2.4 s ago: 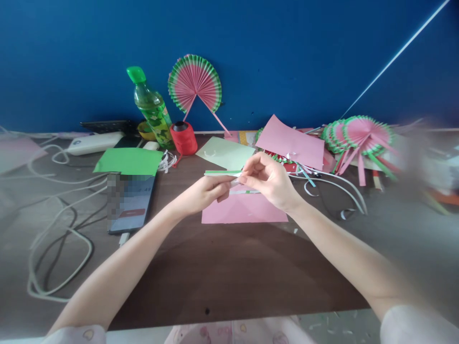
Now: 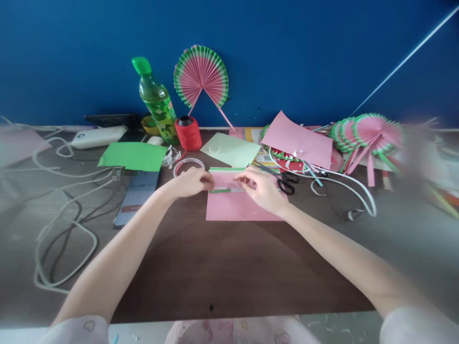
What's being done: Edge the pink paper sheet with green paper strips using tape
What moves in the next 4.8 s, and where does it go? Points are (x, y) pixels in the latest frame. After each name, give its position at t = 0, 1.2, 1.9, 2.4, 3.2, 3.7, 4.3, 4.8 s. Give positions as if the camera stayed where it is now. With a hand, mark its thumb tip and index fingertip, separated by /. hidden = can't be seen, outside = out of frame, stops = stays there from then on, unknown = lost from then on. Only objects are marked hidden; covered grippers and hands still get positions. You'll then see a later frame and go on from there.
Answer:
green paper strip with tape: (235, 190) (230, 191) (229, 190) (231, 191) (233, 188) (232, 182) (237, 172) (242, 173)
left hand: (211, 186)/(213, 190) (213, 188)/(209, 195) (214, 189)/(210, 191) (211, 186)/(207, 188) (211, 186)/(214, 189) (224, 178)/(223, 181) (226, 173)/(226, 179) (237, 178)/(241, 185)
right hand: (241, 183)/(235, 184) (237, 192)/(224, 193) (238, 192)/(224, 195) (237, 192)/(224, 196) (239, 187)/(229, 186) (237, 186)/(237, 191) (251, 166)/(243, 160) (247, 175)/(242, 178)

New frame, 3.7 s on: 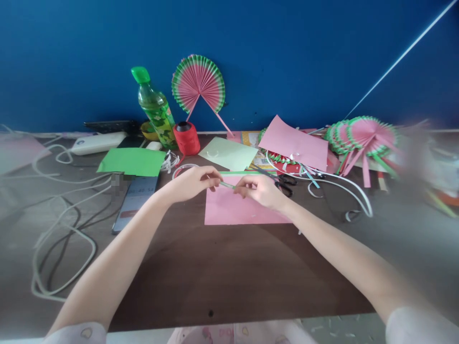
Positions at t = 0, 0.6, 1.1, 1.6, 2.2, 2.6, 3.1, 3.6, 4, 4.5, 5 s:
green paper strip with tape: (229, 186) (234, 176) (238, 177) (238, 182) (239, 182) (241, 178) (240, 181) (238, 169) (227, 165) (228, 163) (240, 173)
white tape backing piece: hidden hidden hidden hidden hidden hidden hidden (254, 161) (293, 152) hidden hidden
left hand: (221, 182)/(221, 185) (223, 177)/(223, 183) (234, 182)/(237, 189) (235, 188)/(236, 193) (236, 189)/(237, 194) (235, 184)/(235, 189) (240, 186)/(238, 192) (231, 171)/(226, 177) (218, 161)/(215, 165) (222, 164)/(220, 167) (216, 167)/(221, 165)
right hand: (235, 190)/(235, 195) (248, 170)/(240, 164) (243, 179)/(239, 183) (242, 181)/(242, 186) (244, 183)/(242, 189) (251, 172)/(248, 176) (246, 179)/(242, 184) (263, 157)/(260, 160) (294, 141)/(293, 149) (272, 154)/(267, 151) (246, 181)/(247, 185)

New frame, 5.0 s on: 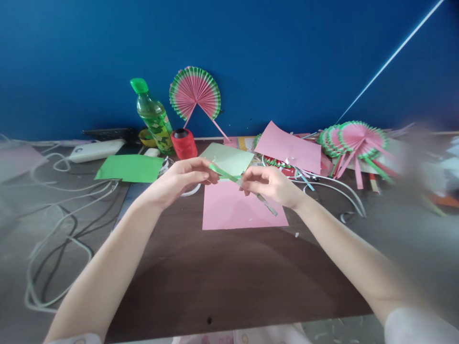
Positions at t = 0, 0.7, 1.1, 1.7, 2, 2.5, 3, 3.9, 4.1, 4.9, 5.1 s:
green paper strip with tape: (235, 179) (233, 187) (233, 192) (236, 184) (223, 179) (229, 185) (243, 192) (248, 192) (243, 190) (247, 187) (249, 186)
left hand: (212, 173)/(217, 171) (232, 188)/(234, 196) (233, 188)/(237, 199) (226, 181)/(227, 193) (218, 175)/(221, 185) (224, 179)/(228, 187) (235, 186)/(237, 195) (236, 194)/(238, 200) (231, 187)/(236, 196) (231, 189)/(236, 197) (230, 192)/(234, 197)
right hand: (241, 186)/(242, 190) (239, 190)/(234, 190) (237, 193)/(238, 193) (253, 182)/(258, 182) (276, 147)/(281, 151) (270, 155)/(265, 158) (234, 197)/(243, 188) (234, 199)/(245, 195) (239, 203)/(242, 187) (241, 194)/(249, 186) (240, 194)/(253, 186)

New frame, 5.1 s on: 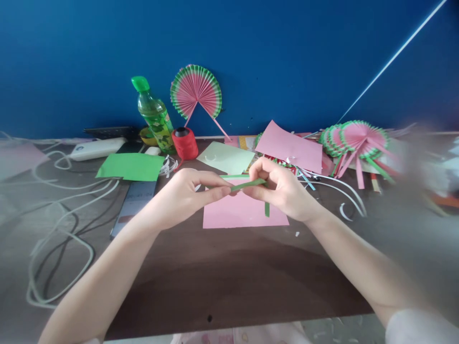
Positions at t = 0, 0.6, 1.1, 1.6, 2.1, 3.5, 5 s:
green paper strip with tape: (250, 184) (230, 179) (238, 194) (238, 187) (240, 188) (232, 186) (230, 188)
left hand: (231, 191)/(235, 196) (211, 172)/(215, 178) (238, 194)/(241, 201) (233, 187)/(241, 190) (237, 191)/(240, 196) (233, 176)/(236, 181) (234, 184)/(230, 188)
right hand: (241, 192)/(254, 185) (255, 181)/(249, 179) (243, 193)/(244, 190) (243, 184)/(240, 188) (243, 189)/(242, 195) (233, 194)/(236, 198) (233, 201)/(234, 205)

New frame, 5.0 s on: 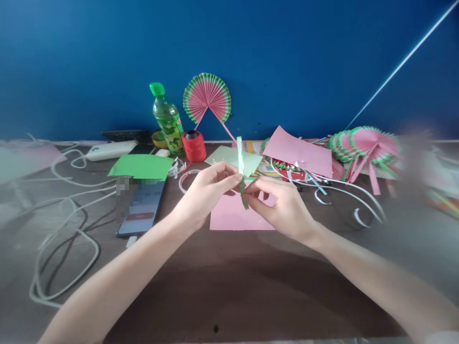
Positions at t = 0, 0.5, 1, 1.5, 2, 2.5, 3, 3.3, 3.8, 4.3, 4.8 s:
green paper strip with tape: (242, 182) (243, 186) (239, 182) (237, 187) (237, 188) (234, 192) (238, 203) (238, 204) (244, 189) (246, 186) (255, 204)
left hand: (247, 176)/(242, 181) (240, 178)/(238, 182) (238, 180)/(236, 181) (235, 183)/(235, 182) (234, 185)/(235, 185) (236, 182)/(233, 184) (242, 197)/(241, 199) (246, 190)/(244, 195) (240, 191)/(240, 197) (238, 187)/(240, 192) (246, 192)/(247, 201)
right hand: (245, 196)/(245, 201) (246, 199)/(249, 205) (247, 197)/(245, 202) (246, 198)/(247, 202) (245, 200)/(248, 203) (252, 181)/(248, 187) (254, 179)/(254, 186) (250, 186)/(251, 192) (256, 182)/(255, 187) (254, 187)/(255, 194) (256, 194)/(248, 199)

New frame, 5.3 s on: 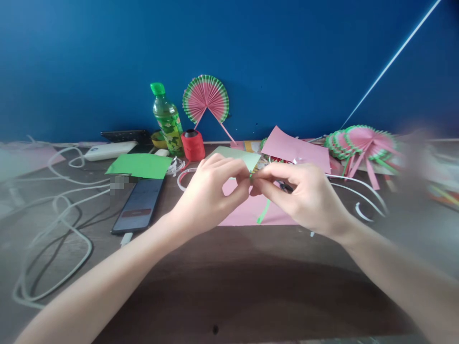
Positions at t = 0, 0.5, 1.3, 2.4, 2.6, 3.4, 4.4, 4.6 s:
pink paper sheet: (251, 207) (251, 207) (263, 199) (248, 200) (251, 206) (253, 211) stops
green paper strip with tape: (253, 182) (255, 182) (253, 157) (255, 162) (256, 166) (254, 187) (250, 176) (250, 176)
left hand: (246, 181)/(248, 192) (241, 175)/(247, 184) (252, 208)/(261, 208) (223, 204)/(227, 195) (226, 190)/(227, 191) (241, 182)/(243, 190) stops
right hand: (254, 183)/(249, 193) (257, 176)/(248, 183) (278, 148)/(269, 154) (275, 153)/(267, 161) (272, 157)/(265, 165) (261, 179)/(253, 192) (258, 182)/(252, 193) (259, 180)/(255, 190)

